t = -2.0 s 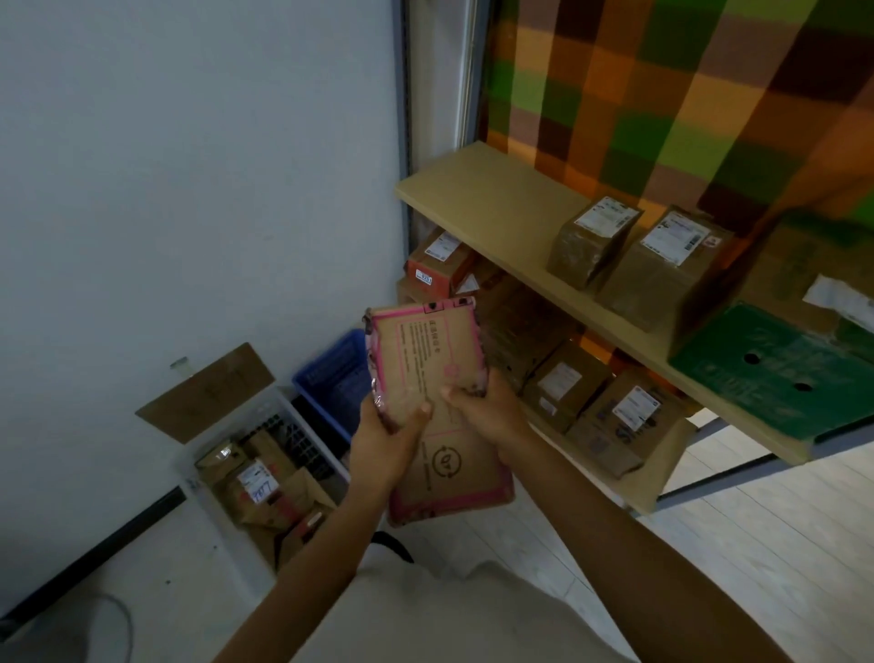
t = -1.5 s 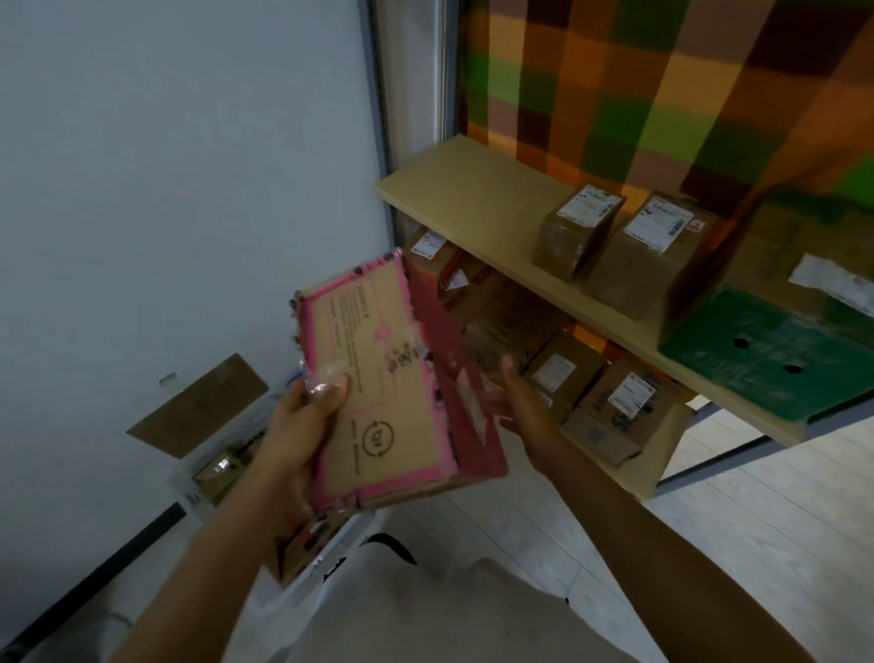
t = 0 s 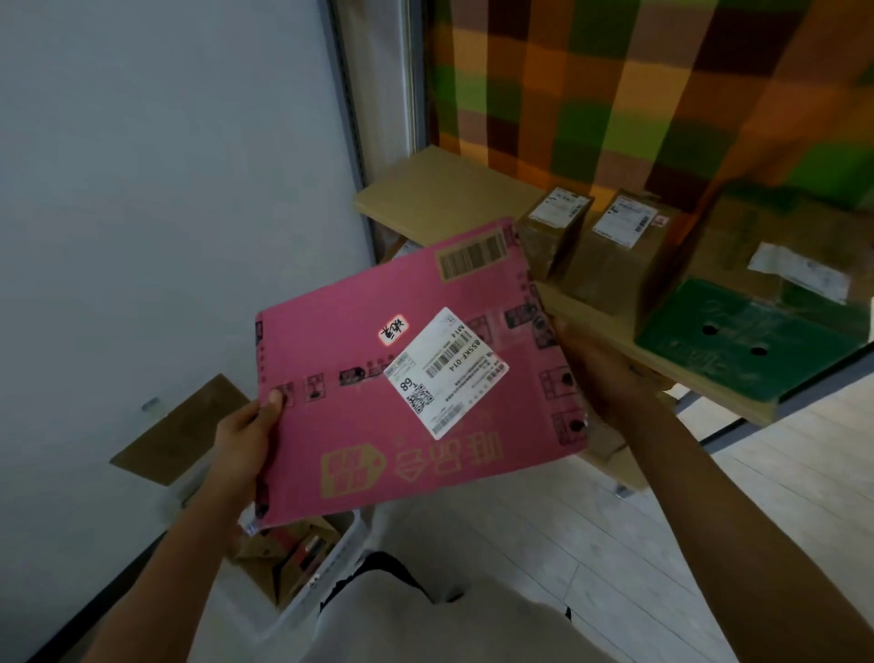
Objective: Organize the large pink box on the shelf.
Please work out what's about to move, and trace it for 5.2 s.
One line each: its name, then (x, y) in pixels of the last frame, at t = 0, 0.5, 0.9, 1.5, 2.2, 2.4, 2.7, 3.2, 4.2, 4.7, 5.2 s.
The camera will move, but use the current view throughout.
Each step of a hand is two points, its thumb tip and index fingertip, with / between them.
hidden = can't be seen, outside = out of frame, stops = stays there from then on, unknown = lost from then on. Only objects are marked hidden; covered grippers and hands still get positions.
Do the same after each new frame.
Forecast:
large pink cardboard box: (417, 375) (434, 391) (400, 398) (388, 391) (420, 384) (426, 386) (426, 403) (421, 368) (417, 390) (426, 380) (415, 333)
left hand: (281, 389)/(295, 403) (311, 398)/(321, 406) (374, 389)/(368, 385) (292, 372)/(311, 370) (290, 373)/(291, 379) (226, 344)/(286, 364) (337, 390)/(327, 379) (199, 337)/(277, 346) (214, 351)/(293, 363) (256, 343)/(305, 356) (212, 355)/(273, 342)
right hand: (554, 313)/(533, 332) (476, 351)/(478, 338) (432, 351)/(425, 353) (511, 388)/(499, 394) (552, 345)/(531, 363) (624, 323)/(554, 337) (527, 379)/(524, 367) (612, 296)/(548, 317) (597, 299)/(543, 325) (571, 313)/(538, 342) (626, 314)/(557, 310)

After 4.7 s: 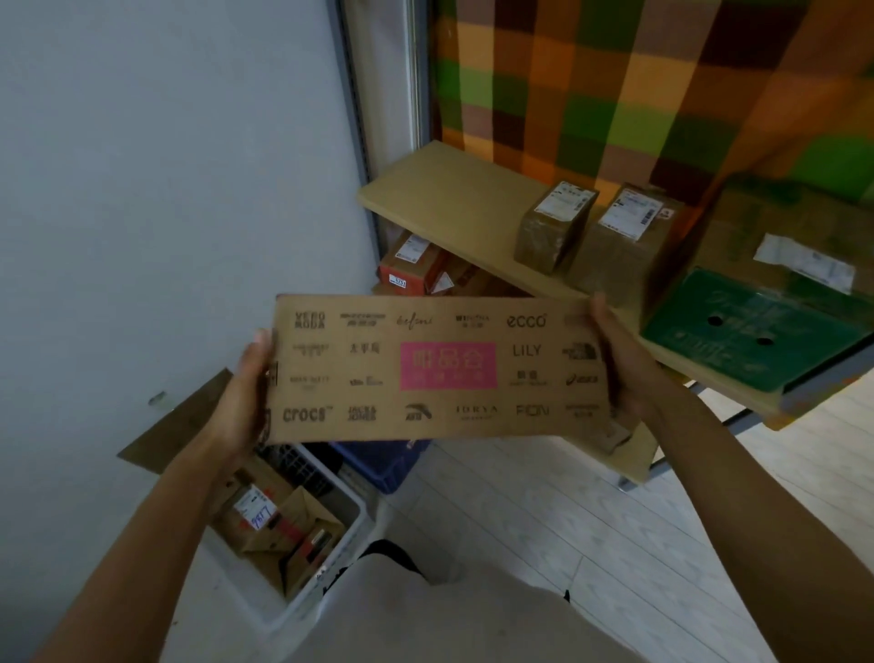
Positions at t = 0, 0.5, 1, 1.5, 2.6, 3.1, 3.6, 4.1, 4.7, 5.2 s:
large pink cardboard box: (440, 366) (432, 319) (435, 380) (434, 390) (432, 380) (387, 304) (394, 242) (424, 185) (429, 157) (432, 149)
left hand: (275, 328)/(319, 344) (232, 340)/(288, 329) (333, 372)/(311, 350) (219, 334)/(304, 353) (330, 375)/(325, 362) (293, 299)/(290, 294) (320, 231)/(317, 236) (375, 180)/(371, 189) (406, 166)/(391, 154) (408, 156)/(396, 165)
right hand: (583, 300)/(548, 330) (639, 298)/(568, 298) (528, 371)/(538, 334) (602, 324)/(562, 337) (527, 359)/(529, 318) (465, 254)/(466, 252) (446, 166)/(468, 164) (420, 200)/(431, 180) (435, 166)/(443, 150) (438, 158)/(444, 144)

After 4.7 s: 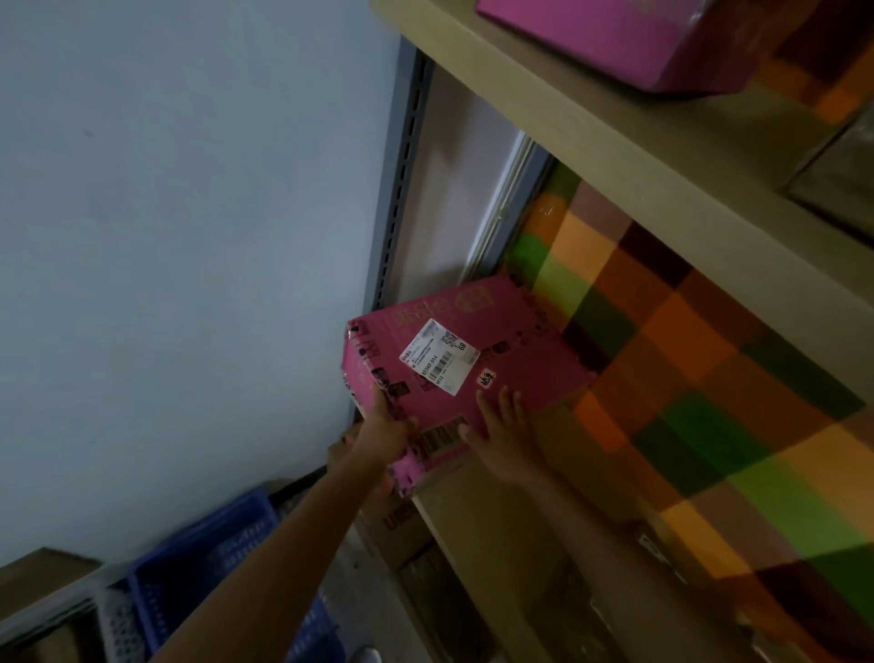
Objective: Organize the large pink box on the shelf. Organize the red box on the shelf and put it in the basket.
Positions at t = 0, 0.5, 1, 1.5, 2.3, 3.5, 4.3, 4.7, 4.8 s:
red and brown cardboard box: (350, 440) (350, 440) (350, 440) (350, 440) (350, 440) (350, 440) (372, 452) (278, 514) (252, 528)
left hand: (414, 422)/(403, 383) (425, 404)/(405, 393) (228, 502)/(237, 501) outside outside (285, 539)/(290, 526) (356, 454)/(343, 440) (268, 533)/(244, 486) (248, 550)/(200, 492)
right hand: (461, 424)/(484, 387) (471, 406)/(489, 373) (343, 436)/(351, 425) outside/(227, 660) outside (368, 549)/(372, 555) (382, 463)/(397, 482) (303, 534)/(293, 549) (274, 554)/(272, 559)

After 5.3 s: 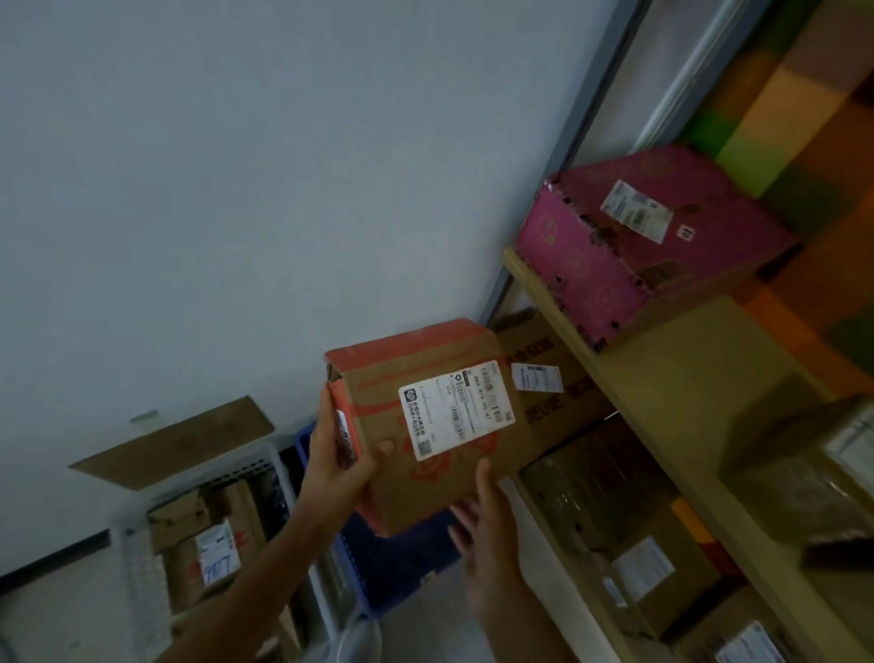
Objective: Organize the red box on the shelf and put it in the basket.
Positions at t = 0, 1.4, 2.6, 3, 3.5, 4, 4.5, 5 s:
red and brown cardboard box: (426, 421) outside (462, 500) (442, 546) (422, 566) (422, 595) (396, 636) (449, 626)
left hand: (402, 444)/(341, 371) (291, 640)/(305, 542) (367, 485)/(403, 421) (402, 573)/(386, 462) (356, 560)/(346, 469) (332, 547)/(317, 450) outside/(406, 506) outside/(386, 450)
right hand: (475, 458)/(464, 463) outside/(576, 566) (575, 556)/(558, 495) (519, 564)/(574, 516) (503, 619)/(537, 528) (539, 628)/(535, 549) (442, 603)/(478, 541) outside/(551, 568)

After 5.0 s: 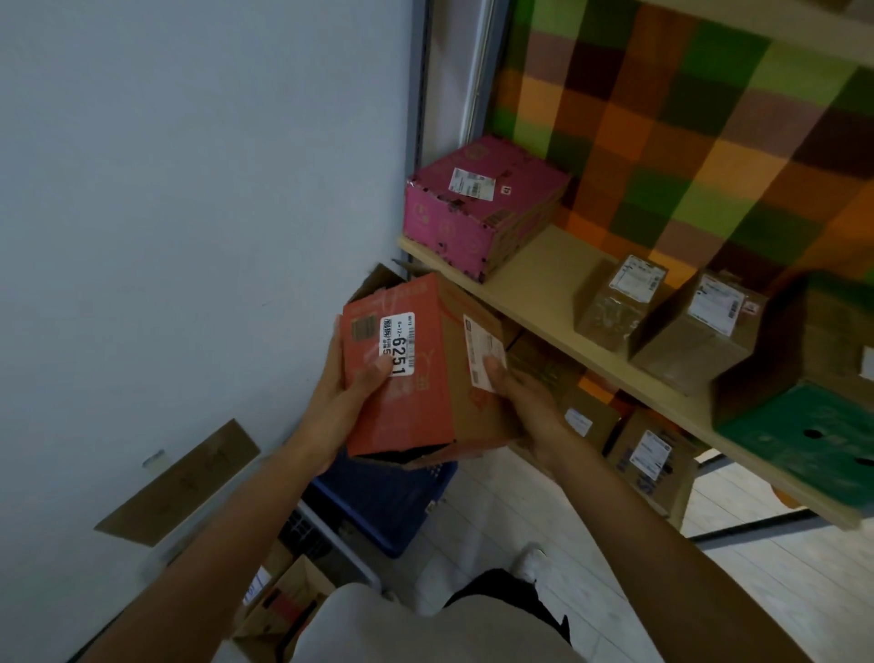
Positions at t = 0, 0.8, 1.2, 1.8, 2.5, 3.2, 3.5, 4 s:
red and brown cardboard box: (426, 369) (432, 368) (435, 386) (424, 365) (443, 365) (438, 377) (441, 372) (438, 391)
left hand: (400, 358)/(372, 318) (378, 379)/(375, 345) (439, 361)/(401, 317) (402, 367)/(374, 311) (424, 361)/(372, 314) (388, 388)/(374, 338) (395, 387)/(375, 337) (385, 369)/(361, 344)
right hand: (479, 357)/(473, 365) (518, 356)/(491, 348) (429, 374)/(467, 332) (474, 369)/(499, 337) (493, 375)/(518, 358) (496, 366)/(493, 357) (482, 382)/(505, 363) (508, 349)/(502, 358)

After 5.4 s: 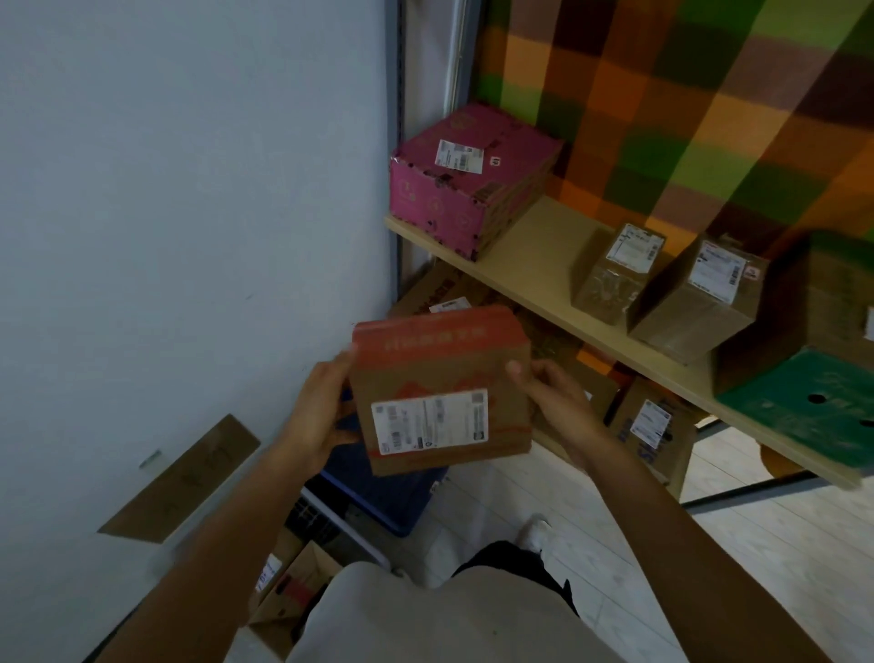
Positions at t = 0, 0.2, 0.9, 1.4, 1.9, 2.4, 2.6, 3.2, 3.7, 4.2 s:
red and brown cardboard box: (441, 388) (440, 390) (438, 409) (447, 394) (444, 395) (440, 402) (440, 396) (425, 390) (442, 393) (412, 379)
left hand: (359, 345)/(374, 365) (385, 349)/(372, 362) (343, 336)/(375, 370) (394, 387)/(365, 368) (378, 350)/(385, 370) (373, 367)/(369, 366) (375, 376)/(364, 357) (355, 375)/(359, 367) (391, 369)/(378, 347) (388, 366)/(397, 360)
right hand: (506, 360)/(504, 367) (522, 343)/(492, 354) (530, 344)/(496, 363) (490, 379)/(506, 374) (523, 351)/(502, 365) (518, 353)/(503, 377) (517, 367)/(514, 362) (526, 353)/(509, 353) (481, 376)/(486, 356) (506, 348)/(486, 355)

